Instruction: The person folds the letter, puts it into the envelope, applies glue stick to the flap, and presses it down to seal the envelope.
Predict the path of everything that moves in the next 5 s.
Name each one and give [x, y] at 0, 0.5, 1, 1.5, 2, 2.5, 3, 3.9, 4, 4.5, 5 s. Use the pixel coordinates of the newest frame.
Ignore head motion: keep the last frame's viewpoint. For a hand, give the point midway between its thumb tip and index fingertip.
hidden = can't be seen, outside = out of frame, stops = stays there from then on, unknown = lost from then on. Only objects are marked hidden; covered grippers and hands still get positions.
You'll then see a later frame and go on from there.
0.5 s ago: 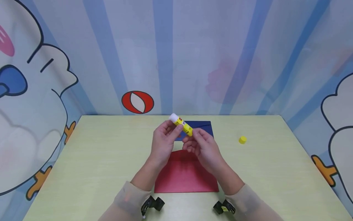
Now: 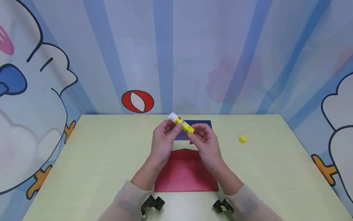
yellow glue stick: [181, 123] [182, 123] [182, 124] [182, 124] [182, 124] [175, 121] [176, 125] [180, 130] stops
yellow glue stick cap: [243, 139] [243, 139] [243, 139] [243, 139] [243, 139] [243, 139] [243, 139] [221, 128] [214, 127] [198, 128] [195, 129]
left hand: [180, 121] [181, 121] [181, 121] [181, 121] [181, 121] [174, 118] [178, 123] [182, 129] stops
right hand: [189, 128] [189, 128] [190, 129] [189, 128] [188, 130] [198, 126] [230, 127] [216, 128] [210, 127] [195, 129] [193, 130]

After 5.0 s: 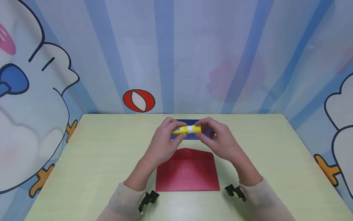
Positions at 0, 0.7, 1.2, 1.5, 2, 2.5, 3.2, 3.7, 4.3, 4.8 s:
yellow glue stick: [183, 130] [183, 131] [184, 131] [184, 132] [185, 133] [184, 132] [196, 134] [235, 134] [254, 146] [255, 148]
yellow glue stick cap: [197, 129] [196, 130] [194, 130] [195, 131] [195, 131] [195, 129] [200, 124] [233, 123] [249, 137] [248, 139]
left hand: [185, 129] [186, 131] [185, 131] [186, 132] [187, 133] [186, 131] [187, 132] [178, 127] unknown
right hand: [194, 130] [193, 131] [191, 129] [192, 132] [192, 132] [190, 129] [195, 126] [225, 123] [241, 135] [241, 137]

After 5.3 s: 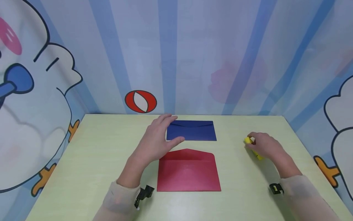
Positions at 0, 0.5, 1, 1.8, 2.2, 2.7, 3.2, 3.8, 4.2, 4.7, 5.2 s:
right hand: [241, 139] [240, 138] [231, 133] [202, 150] [202, 149] [203, 154] [202, 158] [194, 160] [199, 161] [200, 161] [204, 166]

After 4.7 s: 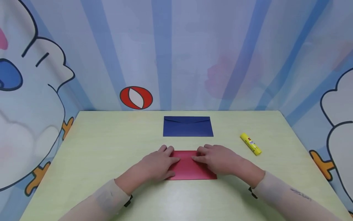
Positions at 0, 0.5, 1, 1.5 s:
red envelope: [186, 165] [185, 165] [188, 153] [189, 151]
left hand: [176, 163] [167, 163] [171, 150] [171, 148]
right hand: [197, 157] [201, 163] [204, 152] [204, 150]

